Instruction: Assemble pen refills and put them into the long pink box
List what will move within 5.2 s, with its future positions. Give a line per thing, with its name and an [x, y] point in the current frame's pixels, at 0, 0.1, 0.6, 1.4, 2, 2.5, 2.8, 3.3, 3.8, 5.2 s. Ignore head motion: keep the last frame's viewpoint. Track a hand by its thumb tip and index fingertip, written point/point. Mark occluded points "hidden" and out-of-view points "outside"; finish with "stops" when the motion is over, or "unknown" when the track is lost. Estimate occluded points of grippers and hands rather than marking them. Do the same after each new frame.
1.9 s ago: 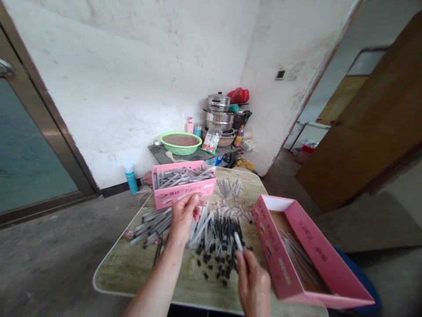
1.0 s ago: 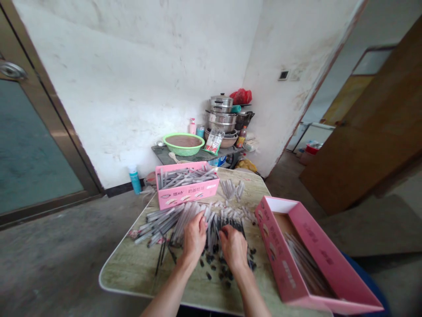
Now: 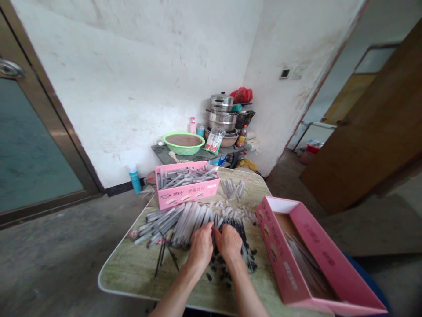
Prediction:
translucent gray pen: hidden hidden [227, 246] [261, 237] hidden hidden hidden hidden hidden hidden
translucent gray pen: hidden hidden hidden hidden hidden hidden hidden hidden [222, 240] [231, 260]
left hand: [208, 231]/[214, 223] [208, 231]/[214, 223] [216, 223]/[219, 219] [207, 206]/[208, 206] [220, 206]/[222, 205] [205, 229]/[207, 216] [204, 229]/[207, 216] [204, 229]/[206, 216] [206, 227]/[207, 215] [224, 227]/[229, 232]
right hand: [217, 228]/[221, 234] [217, 228]/[221, 233] [226, 233]/[221, 241] [263, 248]/[260, 247] [277, 233]/[275, 232] [220, 230]/[219, 233] [219, 230]/[221, 232] [217, 230]/[219, 234] [222, 230]/[222, 236] [232, 244]/[221, 257]

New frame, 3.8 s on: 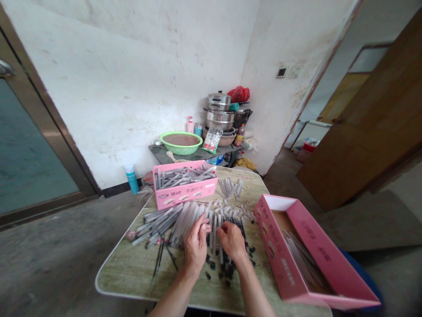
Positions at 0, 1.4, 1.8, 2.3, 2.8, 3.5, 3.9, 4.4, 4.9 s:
translucent gray pen: [220, 240] [230, 259] [228, 249] [292, 242] hidden hidden hidden hidden hidden
translucent gray pen: hidden hidden hidden hidden hidden [220, 239] [231, 263] [228, 245] [294, 238]
left hand: [205, 227]/[205, 214] [222, 226]/[227, 231] [203, 205]/[206, 208] [224, 203]/[223, 206] [205, 222]/[207, 212] [207, 220]/[208, 210] [222, 227]/[229, 226] [211, 214]/[215, 218] [226, 218]/[227, 220]
right hand: [220, 229]/[220, 235] [231, 242]/[219, 256] [232, 258]/[229, 257] [299, 238]/[299, 241] [219, 234]/[220, 235] [221, 232]/[222, 239] [230, 246]/[222, 254] [230, 255]/[226, 258] [294, 238]/[295, 243]

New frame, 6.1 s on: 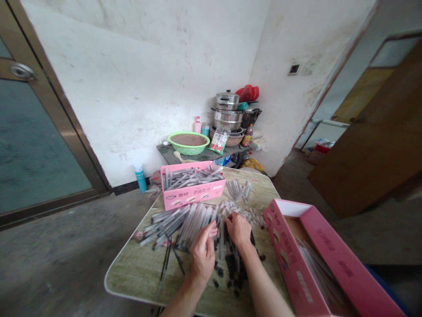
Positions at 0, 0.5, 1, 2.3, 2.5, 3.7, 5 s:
translucent gray pen: hidden [231, 247] [242, 275] [317, 245] [324, 252] hidden hidden
left hand: [210, 235]/[216, 223] [216, 232]/[217, 220] [232, 237]/[238, 242] [230, 207]/[230, 208] [231, 209]/[230, 206] [202, 232]/[205, 216] [229, 237]/[233, 240]
right hand: [228, 219]/[230, 220] [231, 231]/[228, 238] [240, 253]/[230, 266] [312, 256]/[313, 255] [326, 256]/[324, 260] [220, 234]/[222, 237] [236, 268]/[231, 284]

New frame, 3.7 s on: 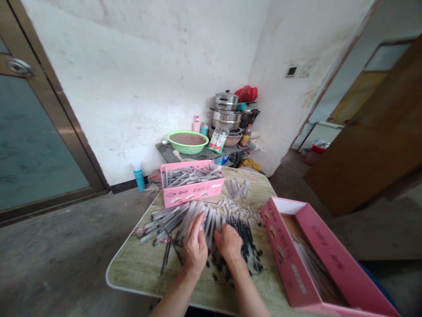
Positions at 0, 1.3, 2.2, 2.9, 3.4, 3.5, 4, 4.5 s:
translucent gray pen: hidden [232, 252] [234, 255] [314, 238] [301, 250] hidden hidden hidden
left hand: [201, 228]/[204, 213] [228, 232]/[232, 235] [228, 235]/[231, 236] [230, 216]/[230, 215] [225, 209]/[226, 203] [219, 208]/[218, 200] [215, 234]/[216, 224] [209, 229]/[208, 218]
right hand: [219, 231]/[221, 234] [235, 261]/[229, 277] [233, 268]/[229, 269] [313, 248]/[309, 247] [306, 244]/[303, 241] [297, 245]/[292, 242] [223, 236]/[225, 237] [229, 232]/[228, 238]

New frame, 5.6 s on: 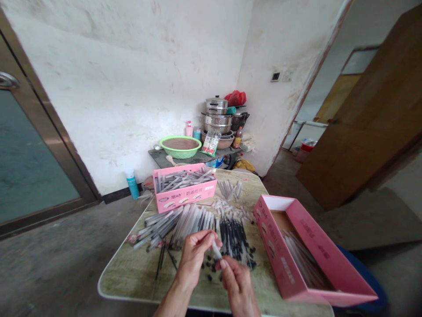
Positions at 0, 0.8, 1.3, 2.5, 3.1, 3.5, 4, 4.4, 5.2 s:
translucent gray pen: [218, 254] [222, 263] [244, 259] hidden hidden hidden hidden hidden hidden
translucent gray pen: hidden hidden hidden hidden [219, 240] [225, 269] [216, 254] [278, 237] hidden
left hand: [214, 234]/[218, 237] [218, 237]/[221, 242] [188, 214]/[190, 213] [216, 210]/[213, 204] [203, 226]/[204, 217] [215, 236]/[221, 235] [200, 221]/[202, 223] [200, 219]/[202, 217] [220, 211]/[219, 206]
right hand: [222, 264]/[218, 274] [227, 261]/[218, 277] [253, 272]/[247, 267] [243, 244]/[240, 246] [220, 234]/[220, 244] [226, 255]/[215, 265] [218, 267]/[215, 272] [277, 248]/[273, 243] [270, 241]/[267, 240]

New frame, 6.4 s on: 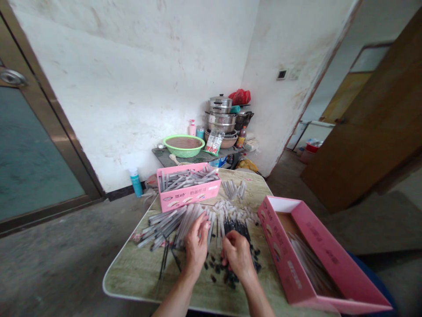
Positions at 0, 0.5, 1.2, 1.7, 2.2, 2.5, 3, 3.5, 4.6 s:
translucent gray pen: [223, 236] [231, 267] [245, 254] [300, 249] hidden hidden hidden hidden hidden
translucent gray pen: hidden hidden hidden hidden hidden hidden [229, 264] [228, 267] [298, 247]
left hand: [208, 224]/[207, 215] [224, 235]/[229, 232] [202, 214]/[204, 213] [222, 210]/[221, 206] [201, 231]/[198, 221] [203, 239]/[202, 227] [212, 228]/[220, 223] [224, 242]/[230, 247] [218, 220]/[219, 211]
right hand: [225, 238]/[223, 245] [236, 257]/[223, 265] [252, 277]/[244, 265] [305, 244]/[304, 244] [230, 241]/[228, 244] [215, 231]/[216, 232] [229, 254]/[227, 261] [233, 263]/[225, 278] [302, 242]/[302, 242]

